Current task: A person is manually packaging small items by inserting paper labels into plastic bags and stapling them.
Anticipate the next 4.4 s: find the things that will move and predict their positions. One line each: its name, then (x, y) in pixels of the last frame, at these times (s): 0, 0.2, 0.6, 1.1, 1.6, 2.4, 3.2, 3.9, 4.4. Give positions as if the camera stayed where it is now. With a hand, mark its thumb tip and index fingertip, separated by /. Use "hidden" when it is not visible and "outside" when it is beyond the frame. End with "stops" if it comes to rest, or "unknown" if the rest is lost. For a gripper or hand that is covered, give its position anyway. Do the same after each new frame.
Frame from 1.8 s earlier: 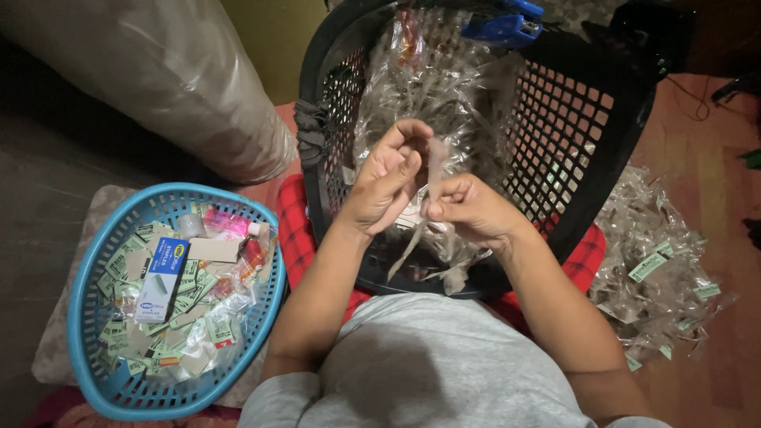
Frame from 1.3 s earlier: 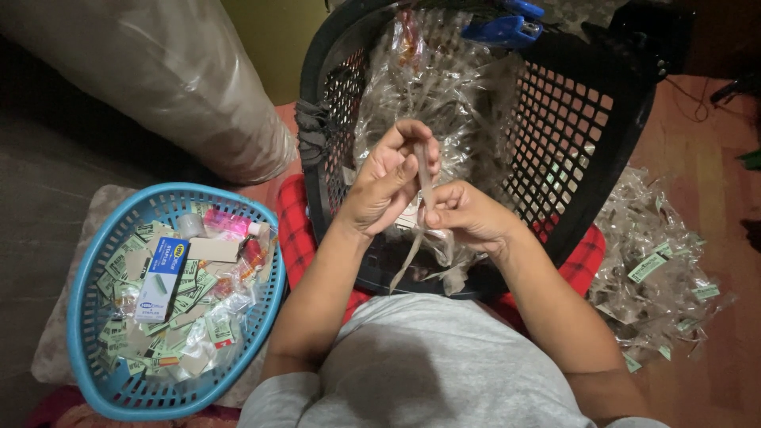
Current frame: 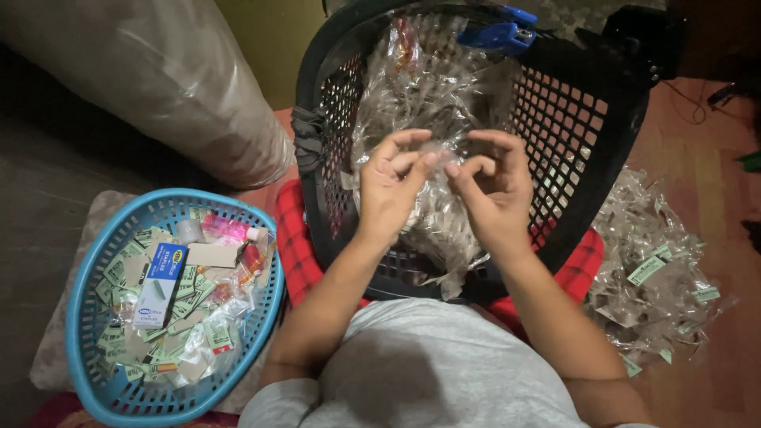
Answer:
bunch of clear plastic bags: (442, 176) (439, 175) (444, 176) (437, 181) (402, 179) (436, 194) (430, 172) (423, 173) (380, 173)
left hand: (435, 155)/(427, 130) (437, 158)/(433, 119) (442, 164)/(419, 109) (441, 167)/(408, 108) (396, 161)/(400, 161) (428, 178)/(434, 179) (423, 149)/(430, 151) (428, 157)/(428, 156) (374, 155)/(374, 154)
right hand: (445, 170)/(470, 139) (446, 159)/(490, 121) (446, 156)/(501, 112) (433, 159)/(436, 151) (446, 143)/(460, 108) (459, 130)/(463, 121) (428, 144)/(440, 122) (431, 134)/(430, 132) (417, 159)/(418, 152)

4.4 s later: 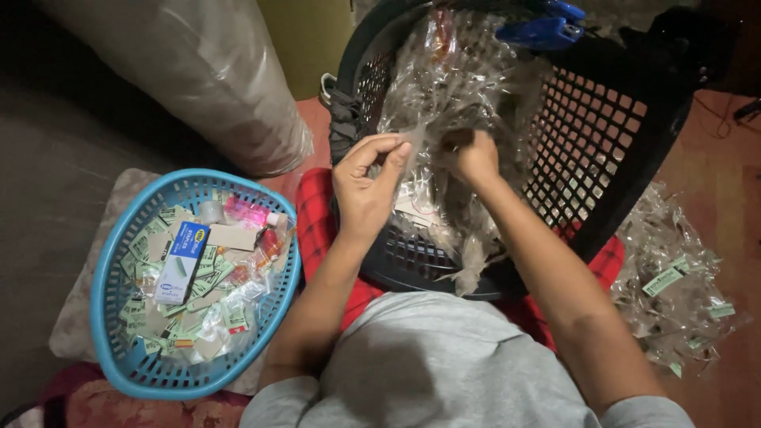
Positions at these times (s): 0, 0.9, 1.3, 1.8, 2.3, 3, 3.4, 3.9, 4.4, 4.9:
bunch of clear plastic bags: (411, 164) (469, 191) (474, 167) (447, 172) (432, 173) (408, 172) (460, 167) (462, 174) (443, 174) (457, 172)
left hand: (407, 145)/(406, 145) (488, 215)/(494, 215) (455, 179)/(453, 182) (450, 151)/(449, 150) (438, 155)/(433, 155) (407, 160)/(406, 166) (463, 171)/(462, 173) (451, 176)/(455, 174) (438, 145)/(440, 150) (456, 148)/(466, 155)
right hand: (439, 156)/(440, 149) (493, 153)/(474, 140) (482, 132)/(483, 129) (448, 143)/(449, 132) (453, 125)/(453, 121) (413, 120)/(413, 114) (463, 131)/(474, 88) (460, 124)/(467, 117) (446, 155)/(462, 120) (456, 137)/(459, 134)

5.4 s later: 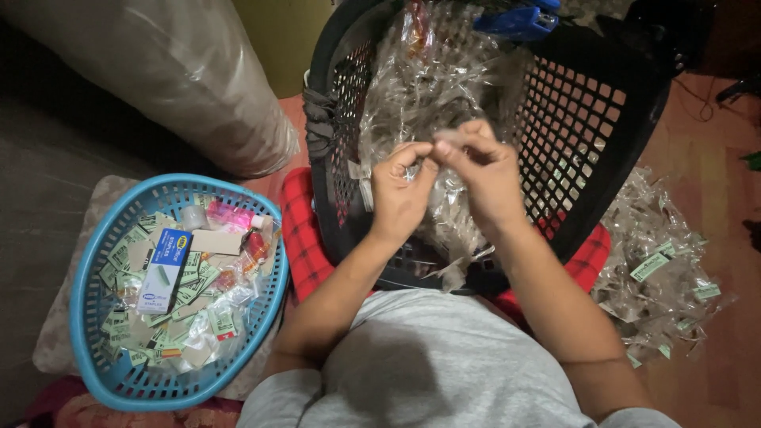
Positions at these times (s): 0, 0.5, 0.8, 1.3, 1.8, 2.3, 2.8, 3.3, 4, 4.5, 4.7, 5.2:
blue stapler: (518, 20) (518, 20) (518, 20) (518, 20) (518, 20) (518, 20) (518, 20) (513, 16) (502, 66) (485, 98) (481, 101) (482, 106)
bunch of clear plastic bags: (444, 171) (446, 174) (455, 170) (631, 197) (483, 191) (458, 188) (458, 189) (452, 195) (451, 197) (453, 195) (455, 200) (455, 201)
folded paper label: hidden hidden hidden hidden (473, 125) (462, 127) (473, 139) (464, 148) (450, 142) (457, 138) (460, 141) (463, 144)
left hand: (441, 152)/(444, 156) (441, 151)/(443, 158) (480, 192)/(467, 184) (434, 255)/(431, 252) (446, 131)/(447, 115) (459, 143)/(448, 126) (458, 151)/(444, 164) (449, 160)/(420, 182) (446, 152)/(434, 172) (454, 146)/(442, 163) (456, 156)/(448, 166) (460, 159)/(444, 172)
right hand: (429, 148)/(432, 137) (446, 138)/(445, 135) (451, 133)/(451, 129) (721, 120)/(706, 124) (482, 139)/(490, 128) (456, 142)/(506, 98) (448, 156)/(460, 147) (479, 28)/outside (508, 25)/(491, 48) (521, 52)/(490, 85) (515, 50)/(494, 99) (518, 58)/(487, 100)

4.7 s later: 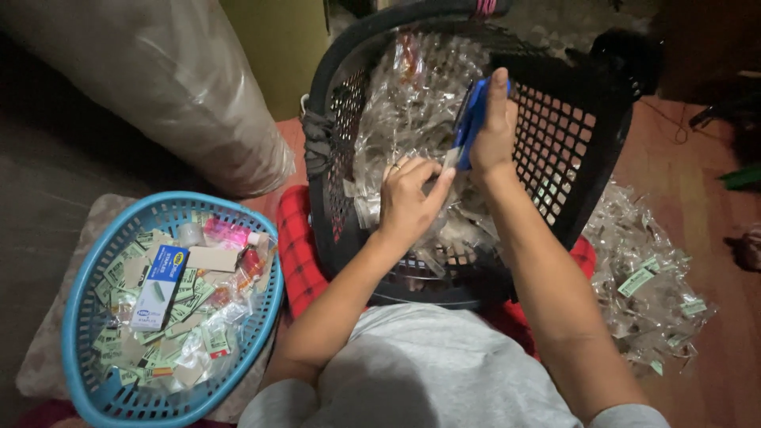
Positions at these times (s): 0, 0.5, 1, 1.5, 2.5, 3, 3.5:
blue stapler: (472, 121) (473, 125) (569, 16) (554, 33) (521, 48) stops
bunch of clear plastic bags: (449, 214) (450, 215) (441, 218) (443, 219) (441, 220) (443, 228) (440, 222)
folded paper label: (453, 158) (456, 160) (431, 178) (433, 183) (453, 184) (465, 195) (440, 179)
black phone: hidden hidden hidden hidden (610, 46) (549, 112) (475, 195)
left hand: (450, 172)/(443, 181) (453, 174)/(438, 187) (439, 177)/(416, 200) (441, 184)/(417, 204) (437, 180)/(443, 179) (450, 174)/(451, 175) (432, 165)/(435, 173)
right hand: (502, 76)/(484, 119) (505, 83)/(478, 120) (593, 19)/outside (533, 43)/(559, 6) (584, 70)/outside (555, 161)/(572, 86) (485, 188)/(480, 168)

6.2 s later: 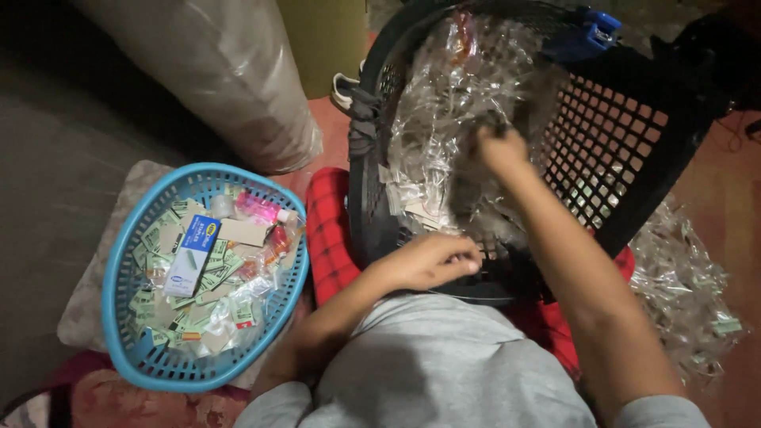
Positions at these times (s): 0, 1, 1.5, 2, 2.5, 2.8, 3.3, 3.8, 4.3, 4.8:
bunch of clear plastic bags: hidden (442, 170) (450, 159) (443, 167) (460, 176) (455, 182) (446, 180) (458, 170) (469, 171) (445, 171)
left hand: (476, 266)/(477, 264) (433, 181)/(434, 165) (452, 141)/(453, 132) (437, 149)/(441, 138) (455, 134)/(463, 136) (442, 125)/(452, 125) (459, 127)/(450, 114) (470, 141)/(423, 86) (476, 154)/(435, 96) (448, 158)/(444, 152)
right hand: (478, 130)/(480, 130) (450, 163)/(457, 158) (487, 140)/(491, 131) (499, 160)/(502, 162) (468, 183)/(455, 198) (470, 203)/(447, 212) (446, 221)/(430, 219) (448, 210)/(447, 194) (468, 134)/(465, 130) (472, 142)/(470, 134)

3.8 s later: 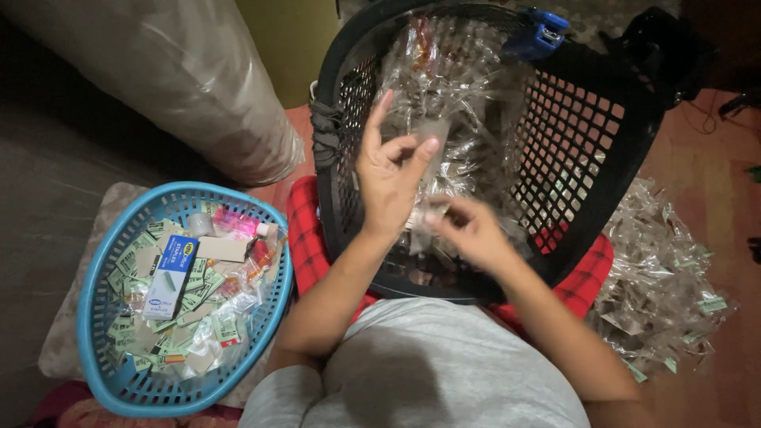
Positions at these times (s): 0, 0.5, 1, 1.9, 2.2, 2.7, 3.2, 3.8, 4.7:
bunch of clear plastic bags: (426, 172) (436, 173) (414, 175) (414, 181) (449, 185) (457, 193) (462, 204) (462, 194) (456, 189)
left hand: (434, 143)/(384, 92) (440, 155)/(395, 101) (414, 161)/(410, 156) (411, 178)/(407, 174) (445, 198)/(444, 198) (458, 205)/(461, 201) (463, 226)/(466, 223) (466, 206)/(465, 203) (461, 201)/(455, 201)
right hand: (423, 212)/(421, 196) (432, 137)/(429, 132) (447, 142)/(445, 134) (417, 140)/(419, 134) (446, 179)/(449, 183) (456, 151)/(452, 104) (452, 160)/(455, 154) (445, 151)/(448, 145) (430, 178)/(454, 176)

